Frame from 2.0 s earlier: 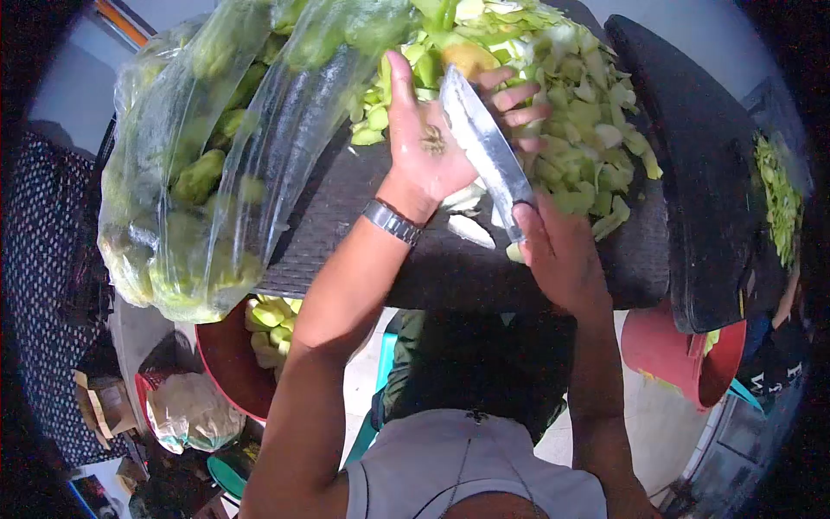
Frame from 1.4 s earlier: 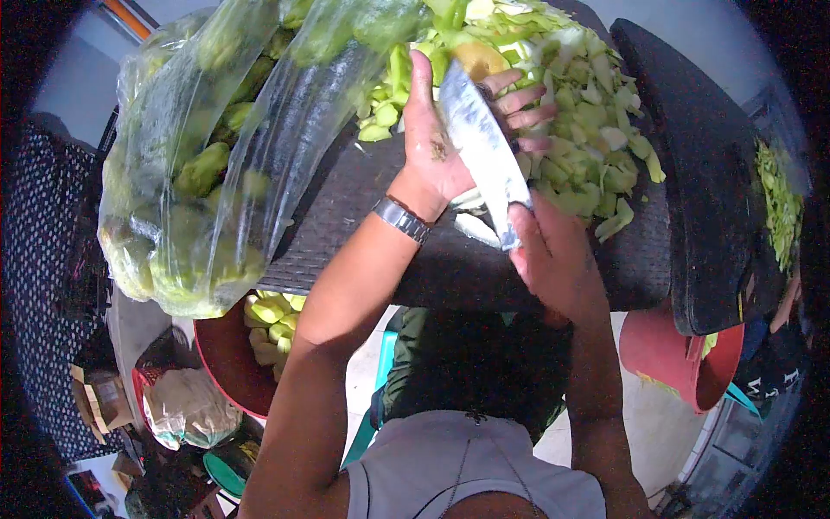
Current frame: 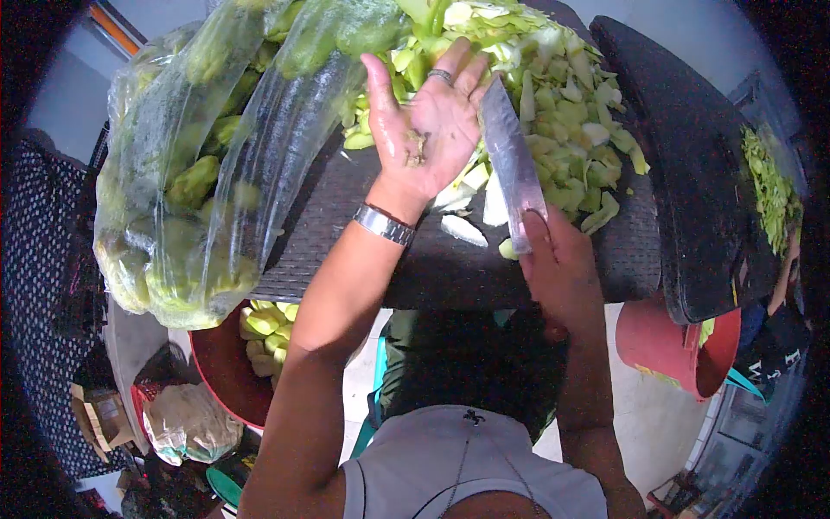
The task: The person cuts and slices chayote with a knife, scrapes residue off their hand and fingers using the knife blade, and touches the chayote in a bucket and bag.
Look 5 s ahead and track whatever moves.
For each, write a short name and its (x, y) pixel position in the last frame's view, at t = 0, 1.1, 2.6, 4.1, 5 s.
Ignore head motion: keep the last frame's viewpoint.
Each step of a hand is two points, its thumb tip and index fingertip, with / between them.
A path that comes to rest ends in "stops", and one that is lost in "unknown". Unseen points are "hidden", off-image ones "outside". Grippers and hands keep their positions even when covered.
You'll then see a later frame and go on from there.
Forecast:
kitchen knife with red handle: (523, 199) (499, 214) (510, 198) (487, 213) (497, 201)
left hand: (356, 57)/(474, 51) (364, 57)/(471, 57) (381, 61)/(496, 56) (384, 64)/(509, 71) (407, 64)/(509, 81)
right hand: (529, 219)/(528, 225) (513, 231)/(517, 235) (515, 219)/(516, 219) (493, 234)/(495, 236) (491, 221)/(488, 231)

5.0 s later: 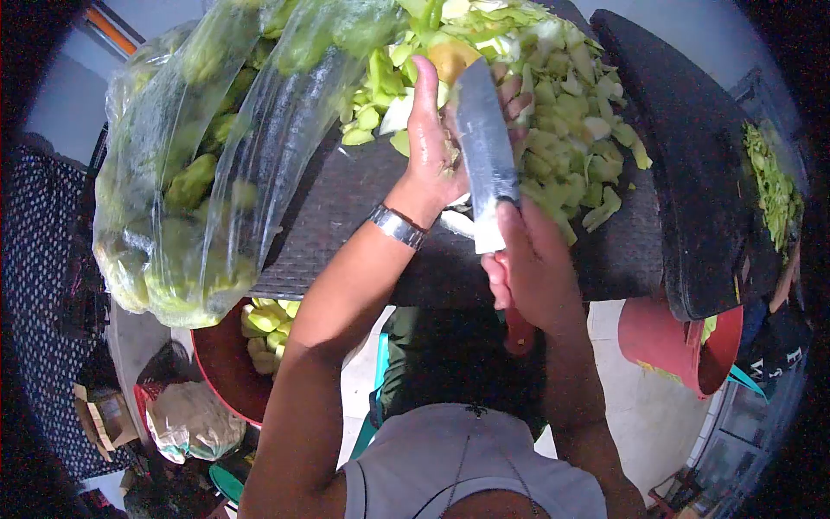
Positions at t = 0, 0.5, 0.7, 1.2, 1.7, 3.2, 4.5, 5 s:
kitchen knife with red handle: (494, 197) (475, 195) (478, 181) (462, 174) (490, 152) (537, 196) (537, 196) (503, 175)
left hand: (402, 59)/(507, 75) (393, 59)/(495, 60) (399, 58)/(492, 61) (387, 61)/(484, 53) (388, 56)/(494, 66) (312, 87)/(406, 80) (285, 342)/(280, 347) (221, 331)/(265, 321)
right hand: (488, 217)/(486, 227) (481, 196)/(470, 221) (481, 182)/(465, 206) (464, 166)/(444, 194) (492, 149)/(469, 172) (328, 159)/(335, 125) (484, 143)/(480, 124) (489, 206)/(508, 188)

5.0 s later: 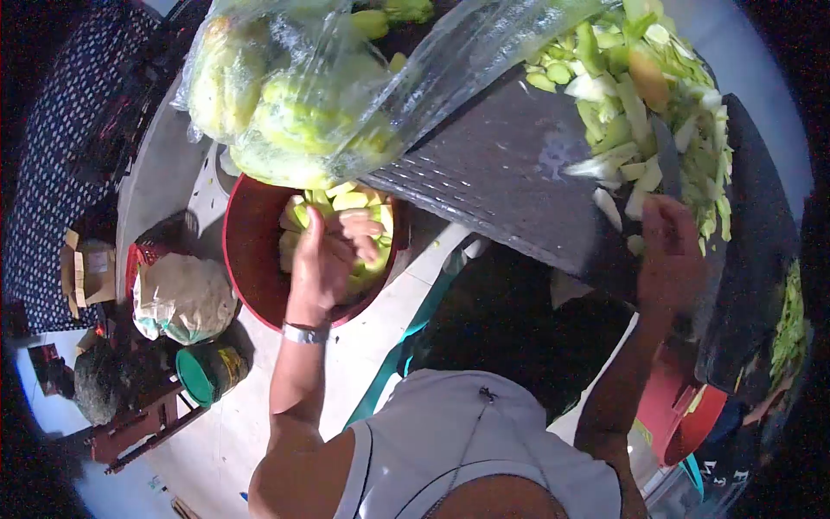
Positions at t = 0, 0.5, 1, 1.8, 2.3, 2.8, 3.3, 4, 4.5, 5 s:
kitchen knife with red handle: (670, 188) (682, 214) (605, 211) (619, 196) (640, 201) (665, 217) (678, 232) (699, 220) (708, 215) (702, 230)
left hand: (305, 205)/(364, 214) (396, 163)/(522, 195) (546, 186)/(593, 187) (579, 205)/(604, 187) (584, 202)/(604, 194) (552, 159)/(647, 208) (645, 225)/(645, 216) (654, 220)/(638, 223) (343, 244)/(347, 258) (331, 239)/(320, 249)
right hand: (652, 205)/(662, 199) (683, 243)/(699, 236) (614, 266)/(608, 254) (632, 249)/(628, 235) (638, 254)/(637, 237) (661, 269)/(660, 252) (673, 277)/(670, 259) (703, 250)/(701, 235) (699, 243)/(697, 237) (693, 260)/(695, 257)

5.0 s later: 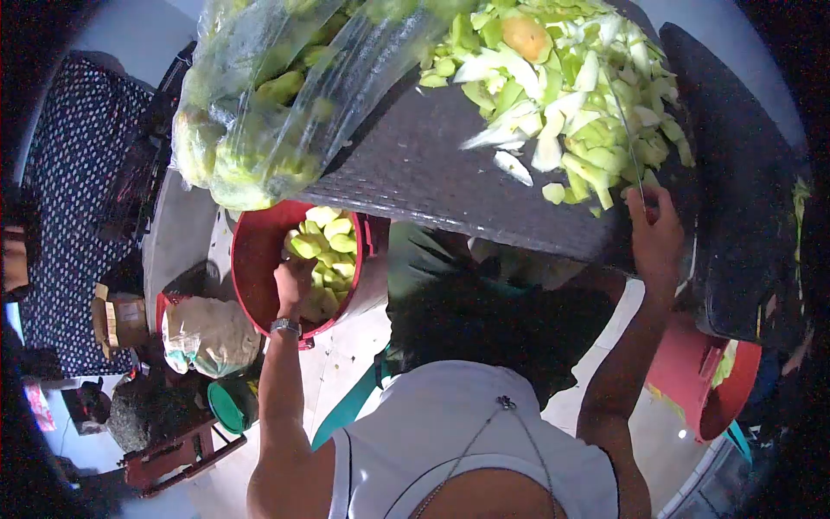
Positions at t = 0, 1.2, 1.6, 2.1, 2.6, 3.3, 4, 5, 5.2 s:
left hand: (309, 255)/(304, 266) (343, 298)/(334, 291) (345, 301)/(337, 295) (356, 281)/(349, 275) (363, 268)/(358, 263) (367, 265)/(366, 263) (299, 269)/(290, 272) (265, 261)/(255, 263) (170, 212)/(171, 223)
right hand: (631, 190)/(643, 190) (631, 194)/(645, 192) (629, 197)/(648, 194) (633, 204)/(644, 195) (628, 198)/(644, 199) (623, 206)/(639, 200) stops

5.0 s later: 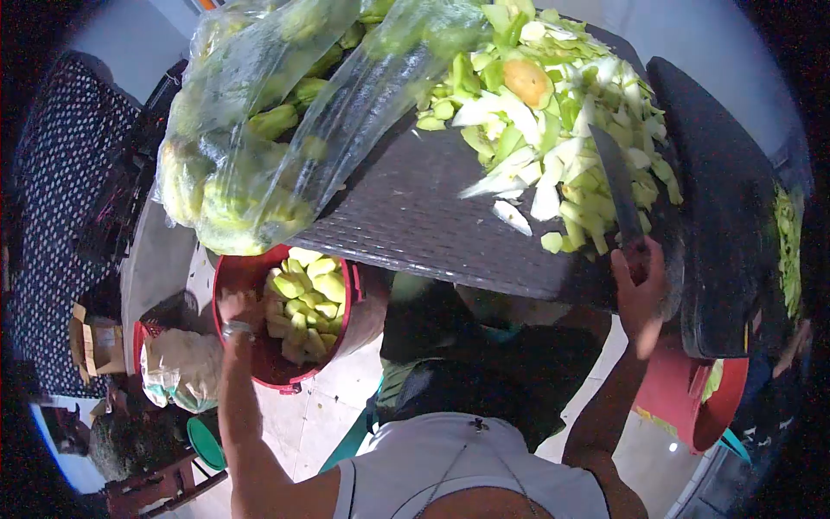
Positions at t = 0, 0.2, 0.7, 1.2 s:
left hand: (248, 301)/(238, 302) (152, 244)/(152, 256) (287, 118)/(288, 105) (289, 96)/(283, 91)

